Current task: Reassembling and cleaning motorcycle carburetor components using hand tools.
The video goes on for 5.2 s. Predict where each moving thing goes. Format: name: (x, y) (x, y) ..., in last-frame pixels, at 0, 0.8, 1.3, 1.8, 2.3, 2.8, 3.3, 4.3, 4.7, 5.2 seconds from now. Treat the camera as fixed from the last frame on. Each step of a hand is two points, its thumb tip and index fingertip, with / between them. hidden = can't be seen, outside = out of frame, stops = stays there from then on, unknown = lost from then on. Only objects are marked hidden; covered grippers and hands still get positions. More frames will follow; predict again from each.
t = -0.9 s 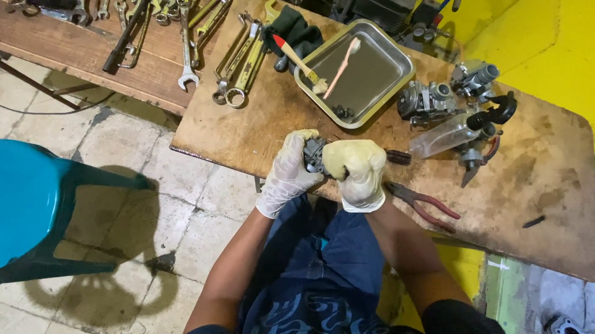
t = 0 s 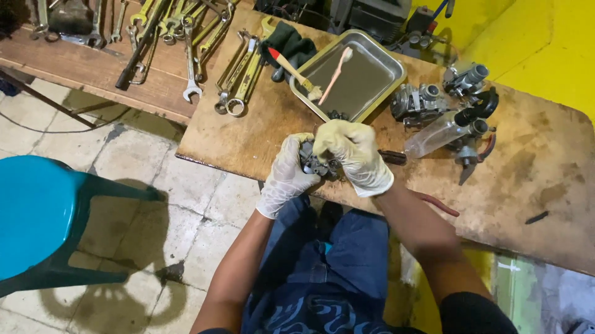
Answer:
screwdriver with blue and red handle: hidden hidden hidden (364, 154) (381, 180) (381, 193) (367, 185) (365, 181) (364, 182) (371, 181)
right hand: (318, 139)/(317, 150) (306, 145)/(328, 169) (319, 139)/(348, 152) (407, 146)/(391, 163) (397, 188)/(405, 185) (394, 203)/(398, 199) (371, 198)/(373, 194) (371, 197)/(372, 194) (371, 197)/(372, 193) (381, 192)/(383, 192)

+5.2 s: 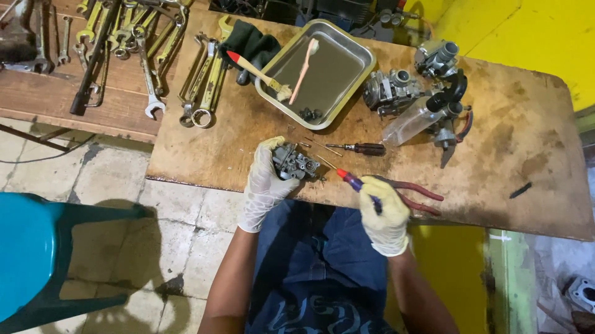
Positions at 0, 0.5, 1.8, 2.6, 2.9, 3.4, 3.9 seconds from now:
screwdriver with blue and red handle: (350, 179) (346, 182) (339, 182) (344, 181) (339, 183) stops
right hand: (361, 190)/(363, 189) (358, 184)/(373, 182) (348, 191)/(360, 185) (354, 191)/(361, 188) (342, 193)/(351, 188) (339, 197)/(348, 190) (339, 197)/(348, 192)

